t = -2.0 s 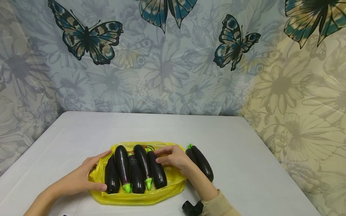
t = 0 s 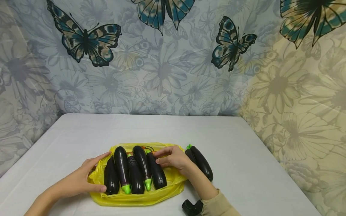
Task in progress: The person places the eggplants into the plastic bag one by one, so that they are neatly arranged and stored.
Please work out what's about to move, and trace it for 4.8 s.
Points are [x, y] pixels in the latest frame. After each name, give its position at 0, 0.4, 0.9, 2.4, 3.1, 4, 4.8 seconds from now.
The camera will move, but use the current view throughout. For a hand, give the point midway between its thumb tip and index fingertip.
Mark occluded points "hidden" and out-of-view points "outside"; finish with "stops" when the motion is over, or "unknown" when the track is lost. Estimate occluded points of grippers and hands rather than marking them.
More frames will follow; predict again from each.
dark purple eggplant: [202, 163] [202, 163] [202, 163] [201, 163] [201, 163] [206, 159] [213, 149]
right hand: [159, 159] [164, 153] [204, 141] [207, 160] [207, 162] [214, 160] [224, 150]

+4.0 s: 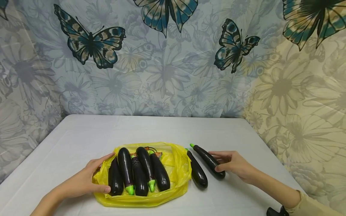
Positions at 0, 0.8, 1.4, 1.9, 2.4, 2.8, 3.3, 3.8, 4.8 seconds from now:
dark purple eggplant: [210, 161] [217, 151] [215, 146] [211, 152] [212, 138] [200, 137] [185, 149] [178, 149] [171, 154]
right hand: [218, 161] [227, 152] [227, 149] [224, 152] [226, 134] [212, 130] [196, 138] [188, 139] [177, 138]

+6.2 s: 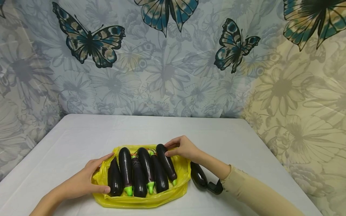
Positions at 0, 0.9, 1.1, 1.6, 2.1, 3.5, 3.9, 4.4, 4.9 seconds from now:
dark purple eggplant: [197, 172] [197, 172] [197, 172] [197, 172] [197, 172] [200, 164] [200, 162] stops
right hand: [169, 152] [170, 151] [177, 144] [213, 154] [205, 162] [207, 162] [208, 159] stops

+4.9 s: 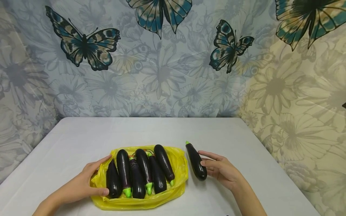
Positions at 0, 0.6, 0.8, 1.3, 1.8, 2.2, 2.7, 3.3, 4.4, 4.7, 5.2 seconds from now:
dark purple eggplant: [196, 161] [188, 165] [185, 168] [180, 167] [177, 164] stops
left hand: [114, 172] [114, 172] [114, 172] [114, 172] [114, 172] [114, 172] [114, 172] [113, 171] [112, 171] [112, 168] [102, 150]
right hand: [204, 158] [197, 160] [193, 162] [186, 161] [181, 159] [181, 160] [183, 163] [182, 164] [185, 164] [190, 161] [210, 148]

